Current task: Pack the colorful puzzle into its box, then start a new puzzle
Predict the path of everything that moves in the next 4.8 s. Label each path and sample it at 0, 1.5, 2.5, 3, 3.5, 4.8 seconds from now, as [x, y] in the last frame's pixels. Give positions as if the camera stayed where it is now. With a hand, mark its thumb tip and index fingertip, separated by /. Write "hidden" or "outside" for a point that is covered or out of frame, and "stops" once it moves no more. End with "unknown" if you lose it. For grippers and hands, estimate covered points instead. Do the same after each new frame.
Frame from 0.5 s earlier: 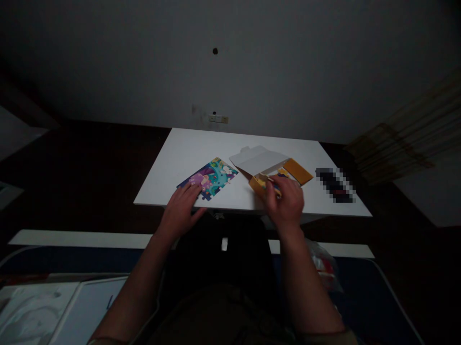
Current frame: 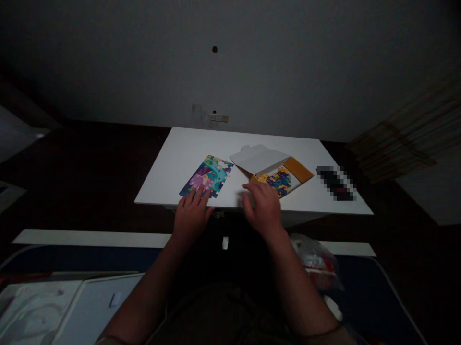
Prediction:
left hand: [212, 207]/[214, 190] [201, 208]/[206, 199] [212, 206]/[213, 185] [208, 209]/[213, 200] [205, 207]/[211, 200] [214, 210]/[223, 194]
right hand: [247, 194]/[243, 187] [277, 182]/[276, 173] [243, 199]/[239, 195] [248, 197]/[245, 189] [220, 204]/[215, 198] [274, 188]/[273, 179]

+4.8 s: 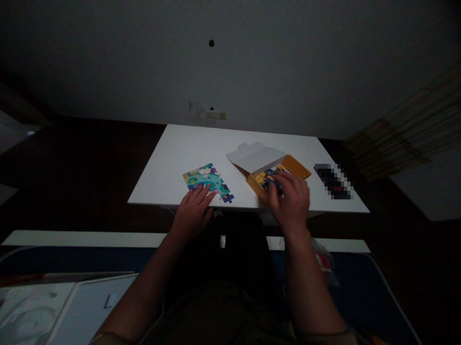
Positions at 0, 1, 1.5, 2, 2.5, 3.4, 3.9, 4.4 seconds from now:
bunch of dark blue puzzle pieces: hidden hidden hidden [226, 193] [236, 190] [287, 171] hidden hidden
left hand: [209, 210]/[219, 194] [204, 211]/[212, 203] [203, 208]/[210, 198] [205, 201]/[211, 193] [205, 201]/[212, 193] [204, 203]/[213, 194] [200, 203]/[212, 193] [197, 202]/[211, 190]
right hand: [271, 187]/[269, 178] [226, 210]/[214, 200] [223, 203]/[216, 196] [229, 196]/[222, 188] [237, 194]/[231, 186] [282, 174]/[286, 163] [228, 202]/[222, 188] [215, 196]/[212, 196]

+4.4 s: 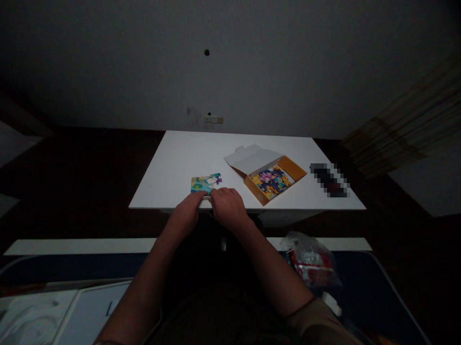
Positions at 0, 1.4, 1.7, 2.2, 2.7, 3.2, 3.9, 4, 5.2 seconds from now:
colorful jigsaw puzzle: [205, 185] [205, 190] [204, 194] stops
left hand: [196, 205]/[210, 193] [212, 208]/[213, 196] stops
right hand: [214, 198]/[211, 198] [222, 203]/[220, 190] [218, 208]/[213, 196] [221, 209]/[214, 200] [218, 201]/[215, 199] [227, 202]/[215, 196] [225, 200]/[215, 196] [225, 200]/[215, 196] [226, 201]/[219, 200]

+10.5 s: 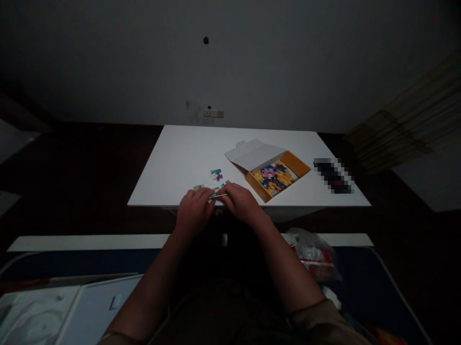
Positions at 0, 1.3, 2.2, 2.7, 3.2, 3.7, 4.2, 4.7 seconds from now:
purple and teal puzzle piece: [217, 174] [217, 174] [217, 174] [217, 174] [217, 174] [215, 175] [222, 196] [268, 172]
teal puzzle piece: [227, 185] [227, 185] [270, 170] hidden hidden hidden hidden hidden
left hand: [213, 201]/[216, 193] [212, 196]/[217, 191] [212, 202]/[218, 193] [210, 204]/[216, 194] [209, 207]/[215, 196] [204, 209]/[209, 203] [203, 201]/[208, 195] [205, 199]/[208, 196]
right hand: [223, 196]/[220, 196] [255, 181]/[250, 171] [270, 176]/[270, 166] [217, 203]/[212, 197] [272, 180]/[270, 172] [221, 186]/[215, 174] [226, 208]/[221, 202] [270, 178]/[271, 169]

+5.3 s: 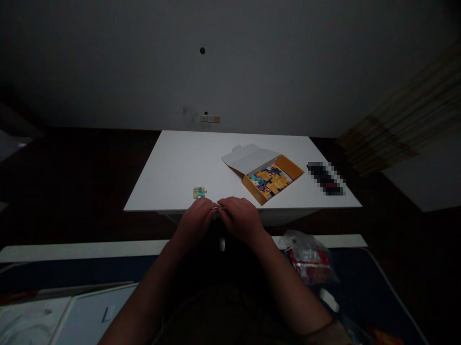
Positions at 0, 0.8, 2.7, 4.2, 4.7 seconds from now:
colorful jigsaw puzzle: [200, 193] [204, 203] hidden hidden hidden
orange cardboard puzzle box: [272, 178] [272, 178] [281, 181] [398, 295] [393, 298]
left hand: [215, 210]/[221, 212] [201, 214]/[209, 207] [266, 188]/[259, 172] [220, 196]/[218, 188] [219, 195]/[218, 184]
right hand: [222, 210]/[217, 206] [258, 194]/[253, 184] [289, 201]/[288, 199] [408, 315]/[408, 322] outside

